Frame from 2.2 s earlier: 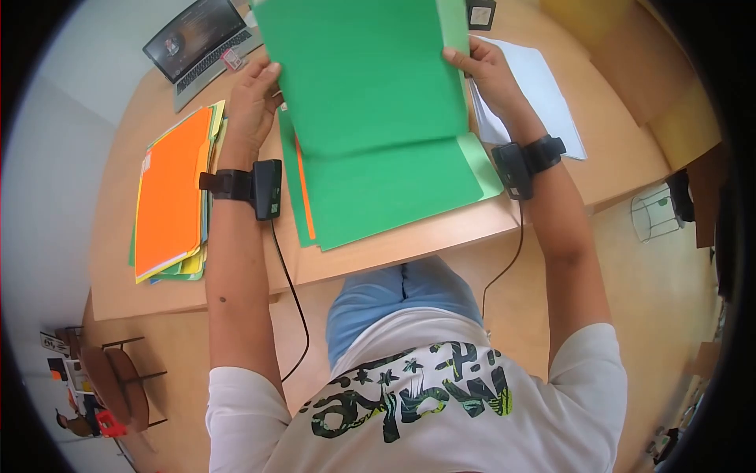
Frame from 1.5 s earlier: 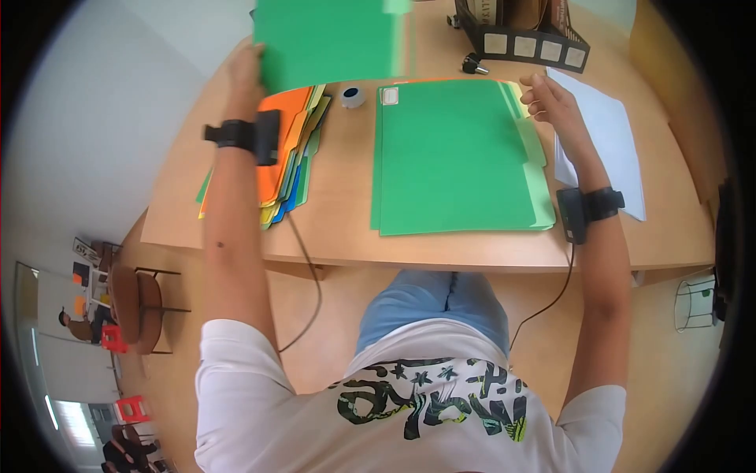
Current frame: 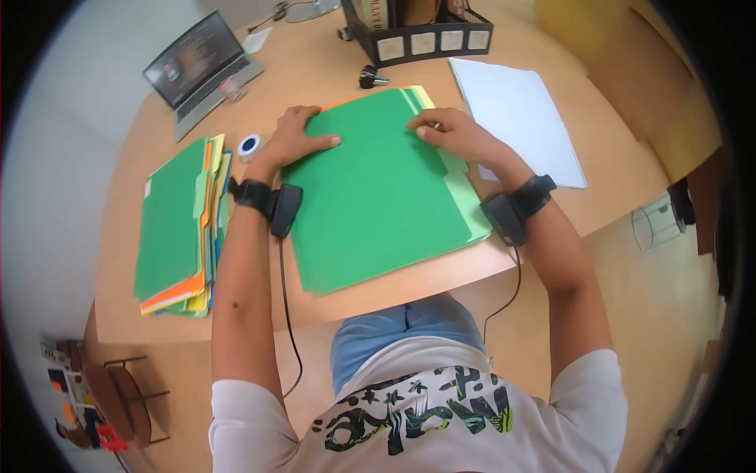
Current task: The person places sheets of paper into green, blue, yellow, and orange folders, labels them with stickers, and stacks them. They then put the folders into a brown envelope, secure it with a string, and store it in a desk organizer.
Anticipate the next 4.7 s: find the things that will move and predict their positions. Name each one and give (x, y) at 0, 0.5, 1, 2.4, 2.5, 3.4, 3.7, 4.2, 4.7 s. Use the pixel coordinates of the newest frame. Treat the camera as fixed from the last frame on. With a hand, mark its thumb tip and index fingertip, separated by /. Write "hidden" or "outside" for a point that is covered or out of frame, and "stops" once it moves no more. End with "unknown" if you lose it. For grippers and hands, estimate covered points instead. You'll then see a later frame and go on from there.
green folder: (378, 189) (378, 189) (375, 199) (319, 204) (320, 208) (314, 209) stops
white paper sheets: (520, 121) (520, 121) (520, 121) (520, 121) (520, 121) (520, 121) (520, 121) (509, 140) (508, 139)
left hand: (336, 143)/(316, 110) (339, 146)/(317, 114) (338, 146)/(317, 115) (254, 112)/(267, 119) (252, 112)/(261, 126) (256, 105)/(261, 128) (256, 104)/(259, 128) (258, 104)/(260, 129) (256, 110)/(259, 126)
right hand: (420, 131)/(413, 127) (428, 105)/(421, 110) (415, 100)/(418, 109) (482, 65)/(479, 72) (486, 74)/(484, 81) (489, 95)/(509, 95) (484, 148)/(497, 130) (501, 184)/(508, 178) (503, 187)/(511, 182)

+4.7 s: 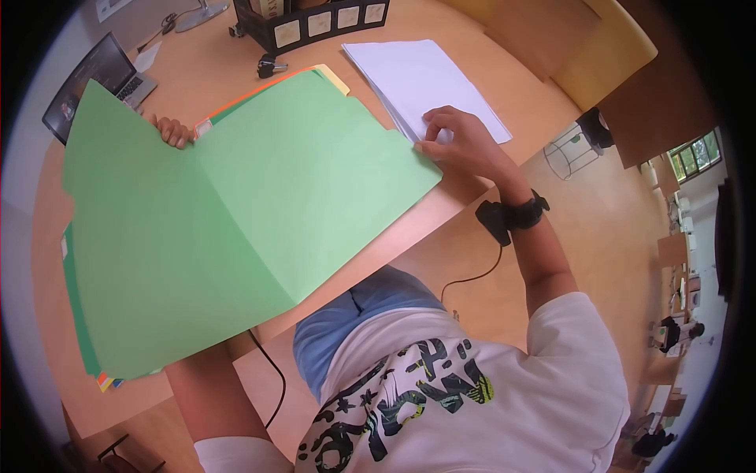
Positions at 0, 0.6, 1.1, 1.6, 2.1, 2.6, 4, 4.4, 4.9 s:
green folder: (236, 219) (242, 217) (235, 230) (227, 231) (222, 238) (222, 241) (219, 230) (226, 235) (228, 237)
white paper sheets: (425, 90) (449, 73) (280, 178) (282, 180) (292, 194) (290, 192) (296, 191) stops
small black stapler: (270, 66) (270, 66) (270, 66) (270, 66) (270, 66) hidden (263, 61) (226, 60) (214, 61)
left hand: (155, 122)/(160, 140) (158, 112)/(164, 137) (154, 111)/(166, 135) (156, 112)/(163, 137) (160, 110)/(163, 138) (160, 108)/(164, 137) (159, 110)/(167, 132) (160, 115)/(168, 129) (160, 108)/(173, 132)
right hand: (427, 139)/(433, 133) (462, 70)/(466, 71) (318, 277)/(297, 276) (304, 298)/(295, 281) (325, 272)/(292, 257) (336, 295)/(281, 261) (263, 69)/(270, 62) (236, 52)/(238, 63) (221, 52)/(220, 63)

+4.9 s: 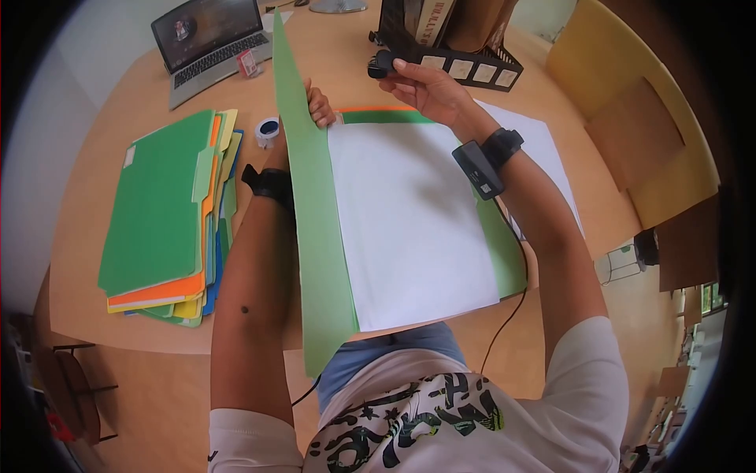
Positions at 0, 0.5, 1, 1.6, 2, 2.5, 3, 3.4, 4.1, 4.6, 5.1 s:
green folder: (324, 231) (316, 228) (311, 227) (390, 187) (416, 217) (422, 224) (419, 226) (416, 225) (381, 223) stops
small black stapler: (383, 65) (377, 117) (372, 89) (392, 87) (402, 87) stops
white sticker roll with blue core: (268, 131) (268, 131) (268, 131) (268, 131) (268, 131) (268, 131) (268, 131) (268, 131) (268, 128) (282, 121) (269, 131)
left hand: (306, 78)/(311, 107) (301, 72)/(309, 108) (304, 72)/(307, 108) (316, 74)/(331, 104) (368, 106)/(354, 103) (357, 108)/(349, 104) (360, 110)/(352, 107) (362, 124)/(356, 112) (275, 141)/(269, 114) (291, 128)/(284, 107) (275, 132)/(271, 109)
right hand: (396, 61)/(387, 70) (382, 112)/(384, 112) (377, 86)/(380, 91) (422, 62)/(419, 70) (509, 168)/(483, 167) (504, 319)/(497, 246) (488, 301)/(507, 240) (487, 308)/(502, 244) (409, 183)/(394, 136) (296, 122)/(292, 113) (325, 135)/(306, 137)

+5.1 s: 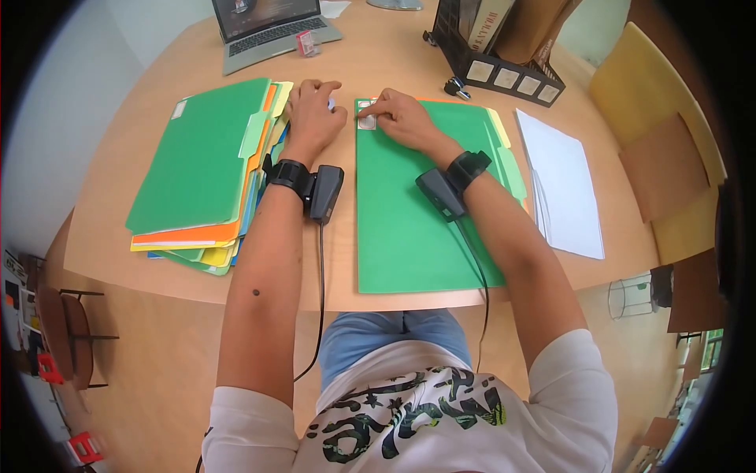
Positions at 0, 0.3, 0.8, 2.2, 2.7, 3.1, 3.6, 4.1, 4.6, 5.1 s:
green folder: (425, 207) (425, 207) (435, 208) (498, 126) (187, 159) (202, 154) (349, 159) stops
left hand: (337, 108)/(335, 86) (367, 131)/(365, 107) (382, 150)/(362, 106) (343, 99)/(342, 81) (124, 172)/(129, 182) (148, 156)/(142, 158) (351, 75)/(339, 46) (415, 129)/(396, 93) (416, 131)/(399, 99) (420, 132)/(400, 100)
right hand: (385, 118)/(366, 117) (382, 122)/(366, 122) (422, 113)/(414, 103) (554, 115)/(534, 113) (507, 129)/(488, 130) (484, 152)/(478, 157) (480, 160)/(474, 161) (486, 146)/(475, 141) (528, 126)/(512, 131) (523, 128)/(511, 135)

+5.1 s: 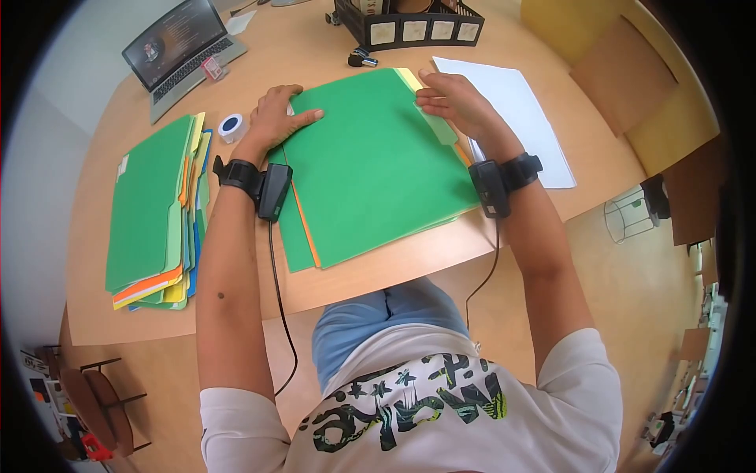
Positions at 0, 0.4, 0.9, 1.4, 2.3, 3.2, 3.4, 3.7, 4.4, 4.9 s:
green folder: (372, 166) (373, 165) (365, 158) (369, 160) (347, 174) (313, 176) (310, 179) (299, 182) (258, 196) (252, 192)
white paper sheets: (514, 118) (514, 118) (514, 118) (514, 118) (514, 118) (527, 107) (538, 77) (446, 95) (364, 160) (374, 170)
left hand: (322, 116)/(299, 91) (321, 115)/(298, 90) (290, 88)/(292, 78) (286, 83)/(289, 86) (245, 82)/(261, 85) (237, 78)/(241, 102) (235, 82)/(241, 102) (226, 91)/(235, 105) (213, 93)/(228, 94) (227, 86)/(234, 93)
right hand: (422, 71)/(421, 83) (421, 67)/(427, 73) (405, 90)/(399, 88) (397, 88)/(387, 84) (527, 103)/(531, 97) (563, 88)/(567, 88) (594, 59)/(589, 64) (482, 76)/(480, 83) (420, 130)/(420, 122) (440, 139)/(467, 140)

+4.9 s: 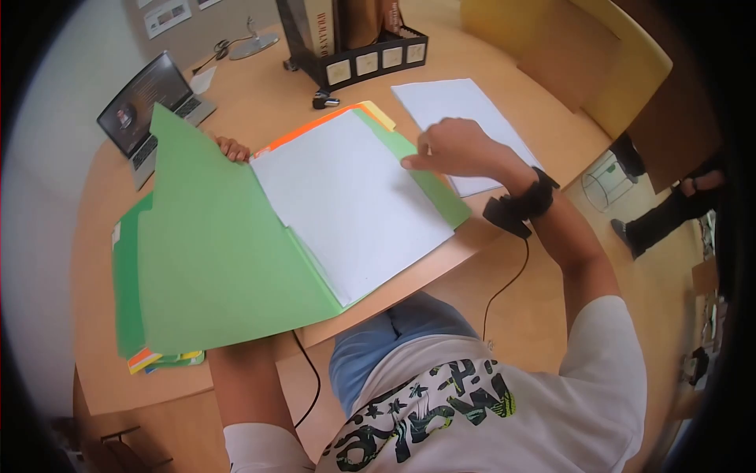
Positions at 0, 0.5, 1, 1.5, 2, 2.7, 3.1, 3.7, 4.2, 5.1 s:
green folder: (248, 242) (229, 233) (222, 243) (265, 252) (278, 246) (335, 179) (376, 217) (384, 212) (389, 248) (389, 248)
small black stapler: (325, 101) (317, 104) (302, 90) (282, 123) (290, 135) (311, 114) (324, 103) stops
white sticker roll with blue core: (220, 185) (220, 185) (220, 185) (220, 185) (220, 185) (220, 185) (220, 185) (228, 184) (229, 182) (246, 172)
left hand: (207, 146)/(214, 152) (201, 136)/(211, 156) (204, 124)/(214, 140) (211, 124)/(224, 142) (228, 116)/(239, 136) (251, 116)/(262, 130) (273, 130)/(272, 129) (235, 188)/(225, 168) (240, 176)/(227, 172) (248, 170)/(241, 161)
right hand: (410, 162)/(434, 157) (318, 117)/(323, 100) (299, 102)/(307, 89) (282, 122)/(274, 122) (291, 136)/(280, 136) (354, 62)/(334, 93) (403, 140)/(399, 131) (411, 163)/(405, 132) (460, 193)/(445, 160) (438, 254)/(403, 212)

